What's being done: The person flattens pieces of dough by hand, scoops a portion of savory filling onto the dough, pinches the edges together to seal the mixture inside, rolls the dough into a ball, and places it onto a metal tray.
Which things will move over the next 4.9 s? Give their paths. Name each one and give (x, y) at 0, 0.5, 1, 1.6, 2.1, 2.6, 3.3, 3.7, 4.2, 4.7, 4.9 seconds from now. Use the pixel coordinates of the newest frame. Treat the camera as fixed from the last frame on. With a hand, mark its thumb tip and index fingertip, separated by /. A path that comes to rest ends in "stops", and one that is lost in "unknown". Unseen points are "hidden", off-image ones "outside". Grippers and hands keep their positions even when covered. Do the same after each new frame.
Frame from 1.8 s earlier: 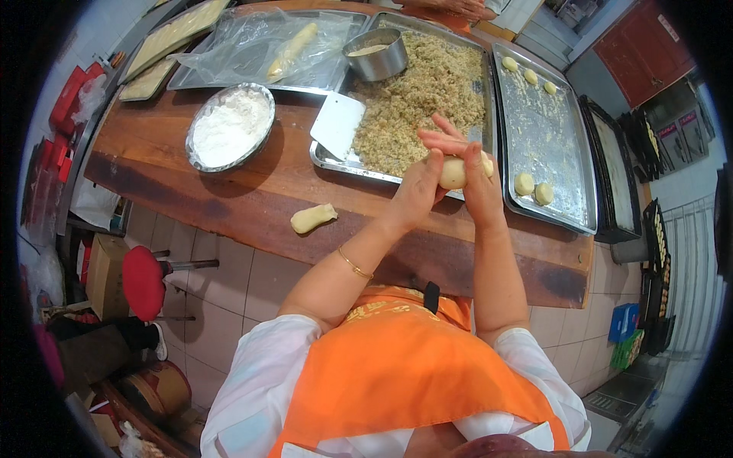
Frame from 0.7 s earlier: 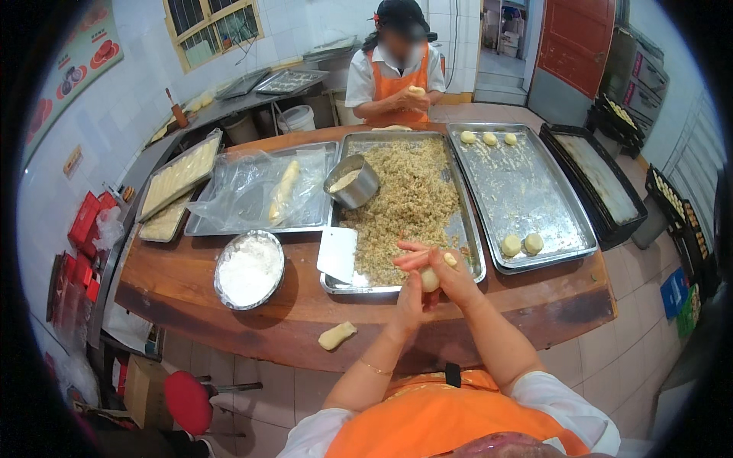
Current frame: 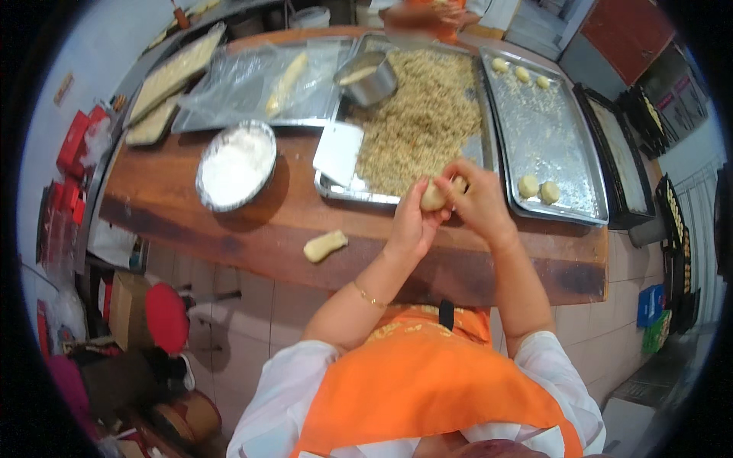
filled dough ball: (434, 196) (421, 192) (421, 195) (421, 225) (397, 254) (397, 254) (398, 254) (414, 244) (578, 194) (569, 191) (568, 197)
tiny dough scrap: hidden (455, 184) hidden hidden (441, 247) stops
left hand: (416, 174)/(434, 177) (409, 171)/(429, 176) (408, 174)/(426, 175) (434, 232)/(440, 211) (401, 244)/(401, 236) (401, 219)/(387, 212) (402, 255)/(395, 222) (390, 219)/(417, 222) (386, 220)/(401, 221) (385, 226)/(395, 225) (380, 229)/(390, 227)
right hand: (437, 182)/(447, 178) (446, 190)/(449, 183) (445, 200)/(449, 192) (448, 222)/(441, 212) (450, 246)/(448, 228) (469, 247)/(467, 236) (459, 259)/(456, 253) (412, 261)/(413, 225) (565, 198)/(573, 183) (558, 199)/(561, 181) (558, 204)/(561, 186)

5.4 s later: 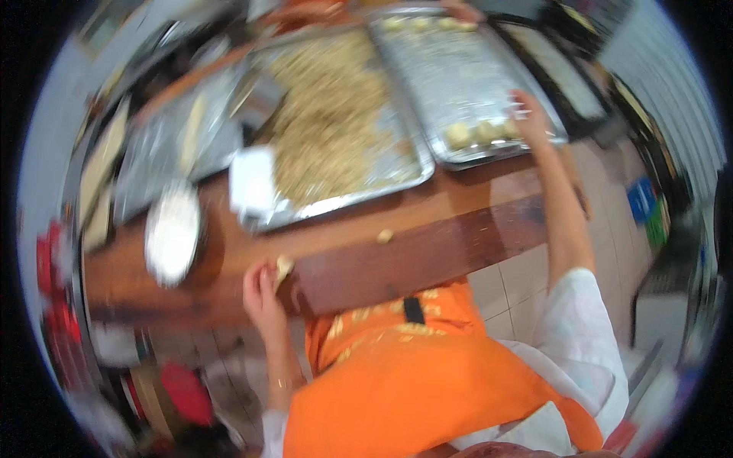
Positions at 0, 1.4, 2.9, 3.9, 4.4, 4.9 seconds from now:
large piece of dough: (282, 270) (311, 264) (350, 265) (317, 264) (320, 272) (334, 273)
small chunk of dough: hidden hidden (266, 269) (313, 259) (312, 271) (267, 268)
left hand: (265, 271)/(265, 260) (320, 257)/(308, 250) (344, 262)/(338, 251) (322, 259)/(310, 249) (327, 264)/(322, 257) (274, 262)/(273, 258)
right hand: (508, 111)/(510, 96) (315, 278)/(298, 258) (386, 248)/(383, 239) (328, 270)/(311, 249) (333, 274)/(317, 261) (346, 259)/(341, 255)

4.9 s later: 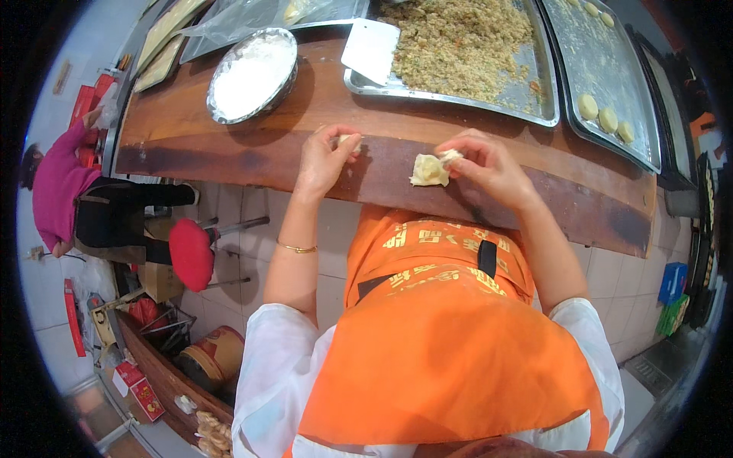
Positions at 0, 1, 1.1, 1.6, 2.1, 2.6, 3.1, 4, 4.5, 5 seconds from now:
large piece of dough: (429, 171) (440, 181) (440, 180) (435, 167) (430, 153) stops
portion of savory filling: hidden hidden hidden hidden hidden hidden hidden (489, 44) (502, 38) (517, 31)
left hand: (359, 139)/(357, 137) (477, 157)/(488, 124) (476, 159)/(486, 127) (456, 171)/(465, 134) (417, 150)/(414, 147) (419, 152)/(417, 145) (417, 151)/(416, 139) (440, 145)/(443, 135) stops
right hand: (450, 160)/(445, 155) (527, 120)/(521, 106) (528, 121)/(521, 107) (518, 105)/(517, 91) (472, 74)/(478, 69) (447, 73)/(462, 65) (466, 29)/(462, 32) (505, 23)/(489, 28) (517, 18)/(514, 41) (523, 18)/(504, 14)

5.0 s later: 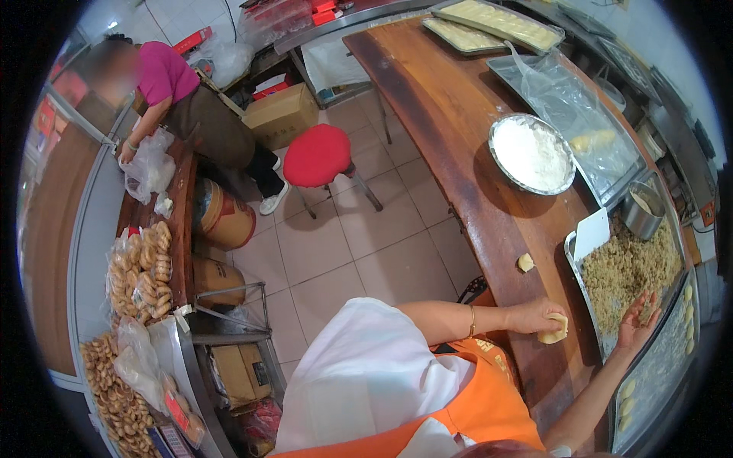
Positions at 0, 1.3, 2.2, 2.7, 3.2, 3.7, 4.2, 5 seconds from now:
large piece of dough: (554, 327) (598, 309) (626, 294) (634, 283) (636, 282) (620, 291) (622, 294) (616, 294)
portion of savory filling: (647, 311) (637, 306) (627, 297) (631, 292) (637, 286) (621, 293) (621, 297) hidden
left hand: (561, 328)/(564, 327) (605, 300)/(605, 307) (635, 281)/(636, 286) (636, 280)/(639, 282) (641, 253)/(650, 275) (629, 262)/(632, 274) (630, 263)/(631, 277) (622, 271)/(626, 278)
right hand: (658, 308)/(653, 296) (637, 306)/(644, 296) (651, 311)/(656, 297) (628, 299)/(640, 290) (634, 295)/(643, 290) (642, 300)/(656, 283) (635, 301)/(642, 281) (617, 297)/(630, 278)

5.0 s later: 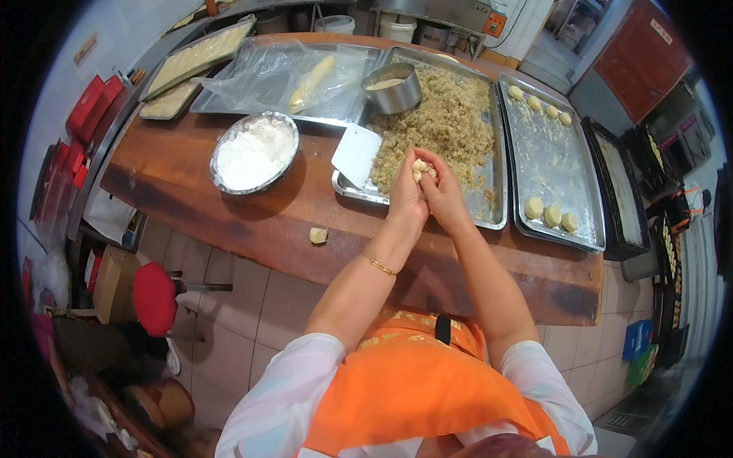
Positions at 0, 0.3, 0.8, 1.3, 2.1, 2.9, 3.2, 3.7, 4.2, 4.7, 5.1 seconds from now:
large piece of dough: (421, 171) (427, 177) (444, 176) (466, 166) (486, 162) (470, 161) (451, 150) (454, 155) (458, 160) (456, 174) (466, 181)
left hand: (408, 151)/(419, 150) (414, 154)/(427, 158) (425, 161)/(445, 160) (413, 147)/(438, 153) (402, 204)/(386, 172) (444, 146)/(457, 151) (443, 132)/(446, 125) (448, 145)/(451, 141) (436, 152)/(452, 146) (434, 158)/(452, 165) (446, 166)/(468, 175)
right hand: (423, 173)/(420, 147) (421, 184)/(417, 147) (427, 171)/(427, 158) (477, 147)/(466, 144) (475, 146)/(471, 147) (479, 142)/(468, 143) (446, 140)/(447, 139) (437, 156)/(440, 154) (451, 139)/(434, 140) (450, 156)/(431, 147) (477, 156)/(444, 150)

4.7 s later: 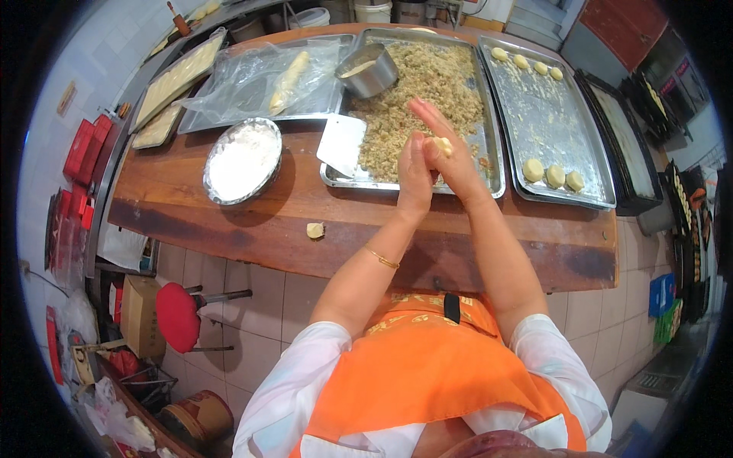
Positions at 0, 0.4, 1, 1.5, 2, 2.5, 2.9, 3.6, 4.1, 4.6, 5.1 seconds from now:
large piece of dough: (440, 148) (451, 153) (450, 166) (450, 168) (440, 176) (447, 188) (433, 179) (420, 190) (425, 200) (384, 240) hidden
tiny dough scrap: hidden hidden hidden hidden hidden hidden hidden (449, 186) (447, 195) (426, 224) (420, 237)
left hand: (414, 135)/(437, 138) (426, 141)/(453, 146) (442, 154)/(455, 156) (435, 158)/(454, 165) (424, 164)/(439, 160) (428, 171)/(443, 164) (409, 163)/(435, 169) (402, 166)/(422, 172) (423, 189)/(435, 184) (392, 250)/(392, 226) (382, 200)/(359, 195)
right hand: (427, 130)/(408, 125) (456, 126)/(423, 125) (463, 131)/(424, 145) (475, 130)/(426, 146) (454, 141)/(422, 162) (443, 170)/(450, 168) (452, 179)/(454, 173) (442, 193)/(445, 187) (443, 203)/(448, 194) (422, 237)/(417, 226) (448, 232)/(444, 220)

